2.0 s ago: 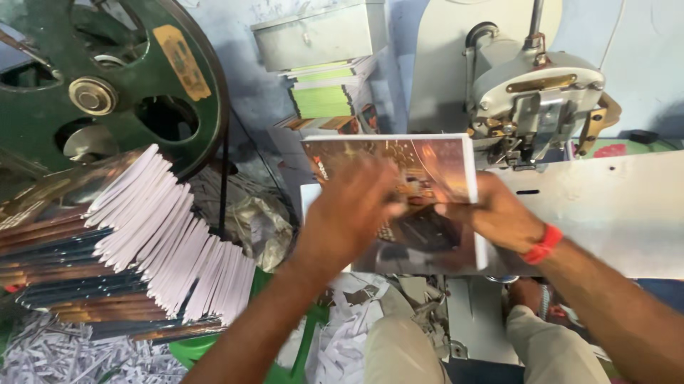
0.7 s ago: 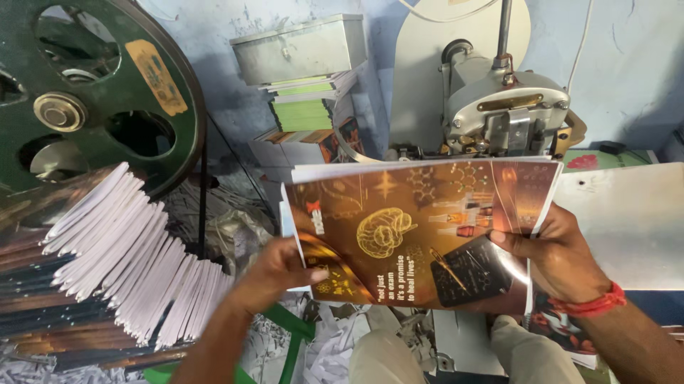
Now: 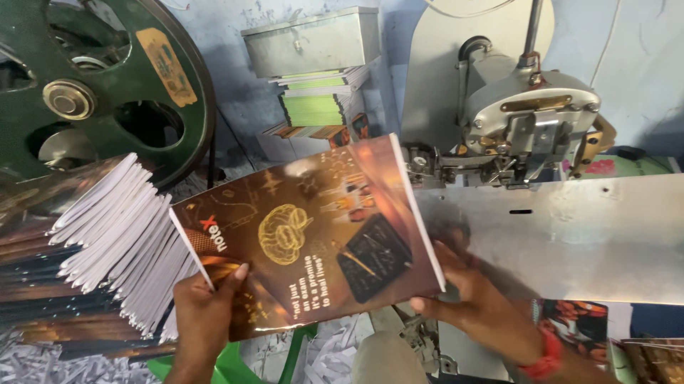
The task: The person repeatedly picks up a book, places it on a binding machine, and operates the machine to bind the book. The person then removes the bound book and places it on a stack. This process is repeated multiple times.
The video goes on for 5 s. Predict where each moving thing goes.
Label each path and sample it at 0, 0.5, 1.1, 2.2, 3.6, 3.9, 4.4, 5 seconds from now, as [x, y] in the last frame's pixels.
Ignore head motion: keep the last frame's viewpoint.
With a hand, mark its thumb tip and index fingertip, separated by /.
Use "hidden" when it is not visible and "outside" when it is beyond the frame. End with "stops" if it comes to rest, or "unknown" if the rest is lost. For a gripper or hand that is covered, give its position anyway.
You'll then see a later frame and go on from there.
brown noteX notebook with brain cover: [308, 239] [309, 231] [404, 188] [440, 209] [456, 214] [462, 214] [474, 212] [494, 213]
left hand: [244, 272]/[243, 272] [247, 228]/[245, 230] [360, 148]/[358, 151] [363, 177]/[361, 174] [385, 170]/[382, 166] [394, 170]/[390, 166] [403, 169]/[401, 164] [419, 169]/[418, 165]
right hand: [413, 305]/[404, 262] [369, 225]/[366, 229] [470, 172]/[472, 176] [506, 170]/[517, 162] [523, 164]/[525, 158] [536, 161]/[536, 157] [550, 155]/[544, 151] [572, 158]/[571, 156]

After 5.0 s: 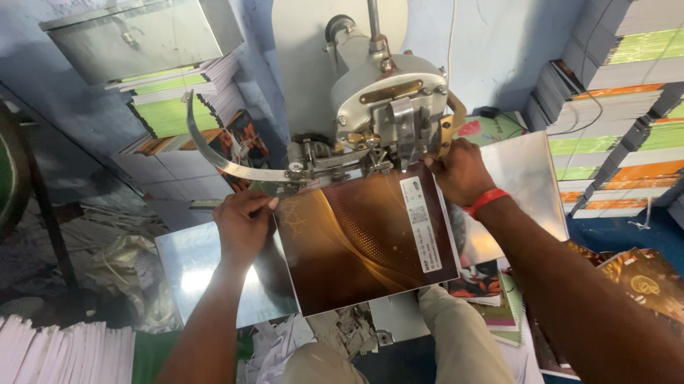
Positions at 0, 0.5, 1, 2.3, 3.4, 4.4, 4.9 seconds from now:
brown noteX notebook with brain cover: [366, 238] [415, 232] [418, 219] [459, 194] outside [635, 301] hidden
left hand: [272, 202]/[270, 197] [316, 195]/[312, 188] [323, 189]/[321, 178] [371, 179]/[363, 168] [388, 196]/[379, 172] [365, 210]/[357, 177] [220, 306]/[214, 270]
right hand: [431, 161]/[430, 158] [476, 150]/[470, 150] [482, 142]/[475, 141] [449, 156]/[448, 150] outside [564, 156]/[567, 139] [413, 180]/[419, 174]

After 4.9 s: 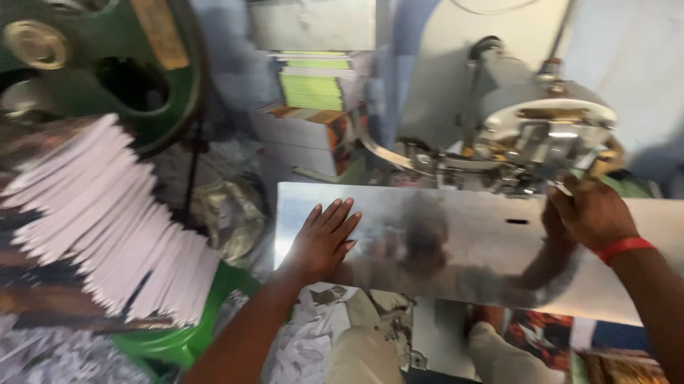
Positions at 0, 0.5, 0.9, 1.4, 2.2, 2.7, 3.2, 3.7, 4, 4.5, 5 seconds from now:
brown noteX notebook with brain cover: [37, 144] [37, 144] outside outside [301, 237] [334, 236] [416, 259] [434, 258] [399, 259] [363, 258] [286, 256]
left hand: [352, 243]/[358, 213] [39, 190]/[6, 153] outside [75, 209]/[70, 195] [344, 318]/[347, 289] [324, 244]/[305, 184] [384, 261]/[381, 230] [323, 267]/[326, 251] [296, 255]/[289, 253] [278, 271]/[276, 269] [203, 269]/[204, 264]
right hand: [557, 196]/[563, 193] [434, 227]/[439, 222] [400, 254]/[404, 245] [466, 250]/[466, 233] [365, 229]/[356, 216] [404, 249]/[393, 233] [495, 271]/[489, 243] [516, 277]/[505, 255] [481, 269]/[478, 225] [430, 334]/[451, 251] [371, 341]/[377, 246]

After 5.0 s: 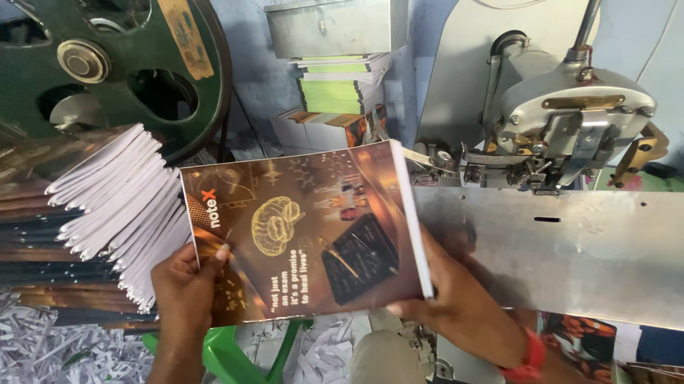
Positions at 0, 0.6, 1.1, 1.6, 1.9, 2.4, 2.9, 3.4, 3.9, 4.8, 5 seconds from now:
brown noteX notebook with brain cover: [305, 235] [354, 229] [384, 202] [386, 201] [386, 207] [374, 213] [369, 213] [372, 211] [377, 208] [372, 210] [368, 213]
left hand: [225, 252]/[225, 246] [291, 192]/[287, 194] [340, 140]/[334, 141] [349, 141]/[338, 141] [355, 141]/[338, 143] [320, 159]/[320, 160] [309, 163]/[311, 155] [309, 159]/[310, 153] [317, 160]/[309, 160] [292, 178]/[286, 170] [292, 170]/[289, 164]
right hand: [391, 312]/[395, 222] [409, 229]/[426, 217] [445, 178]/[456, 170] [443, 160]/[448, 157] [443, 159]/[448, 155] [432, 168]/[437, 162] [432, 169]/[436, 162] [435, 167]/[438, 159] [435, 163]/[439, 156] [435, 166]/[439, 161] [431, 167]/[436, 161]

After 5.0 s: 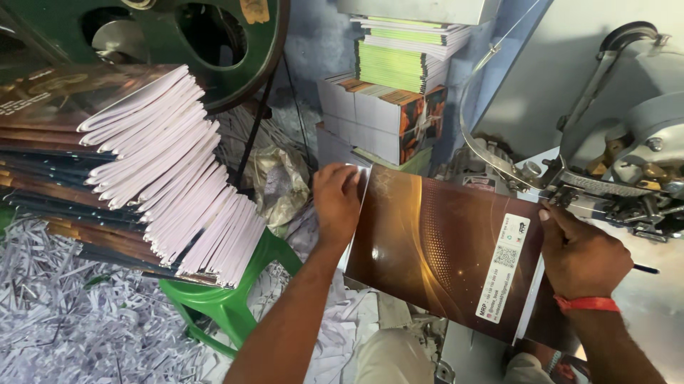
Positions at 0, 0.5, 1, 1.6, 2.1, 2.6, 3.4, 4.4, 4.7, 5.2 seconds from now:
brown noteX notebook with brain cover: [444, 254] [445, 253] [462, 252] [469, 253] [471, 259] [459, 249] [505, 261] [619, 287] [641, 294] [664, 319]
left hand: [354, 177]/[352, 169] [371, 172]/[366, 171] [377, 181]/[372, 180] [380, 183]/[374, 183] [419, 180]/[418, 175] [453, 190]/[452, 172] [514, 206]/[510, 182] [641, 241]/[614, 208] [666, 245]/[641, 211] outside/[667, 227]
right hand: [544, 213]/[551, 206] [545, 217]/[550, 204] [553, 218]/[560, 206] [558, 218]/[564, 208] [566, 218]/[571, 209] [553, 210]/[558, 202] [623, 244]/[631, 217] outside outside outside

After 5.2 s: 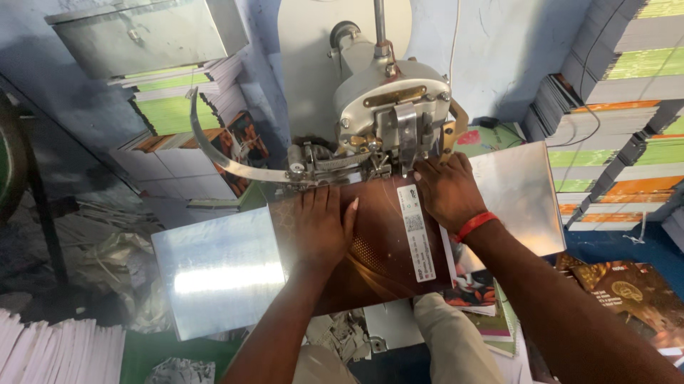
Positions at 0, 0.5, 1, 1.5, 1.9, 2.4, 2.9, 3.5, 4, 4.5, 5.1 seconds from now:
brown noteX notebook with brain cover: [360, 245] [386, 257] [407, 247] [409, 245] [407, 246] [429, 241] [429, 237] [483, 230] [646, 169] [584, 257] [562, 308]
left hand: [356, 203]/[335, 185] [289, 215]/[287, 201] [315, 203]/[311, 196] [312, 202]/[312, 194] [313, 207]/[314, 195] [349, 217]/[335, 194] [353, 218]/[338, 193] [356, 224]/[339, 196] [354, 222]/[336, 192] [358, 211]/[340, 182] [341, 222]/[324, 190]
right hand: [419, 179]/[418, 167] [446, 179]/[446, 176] [470, 171]/[467, 164] [472, 168]/[468, 161] [468, 169]/[466, 162] [414, 192]/[412, 179] [415, 191]/[417, 182] [507, 188]/[510, 167] [642, 183]/[667, 171] [573, 266]/[583, 267] [474, 161]/[472, 156]

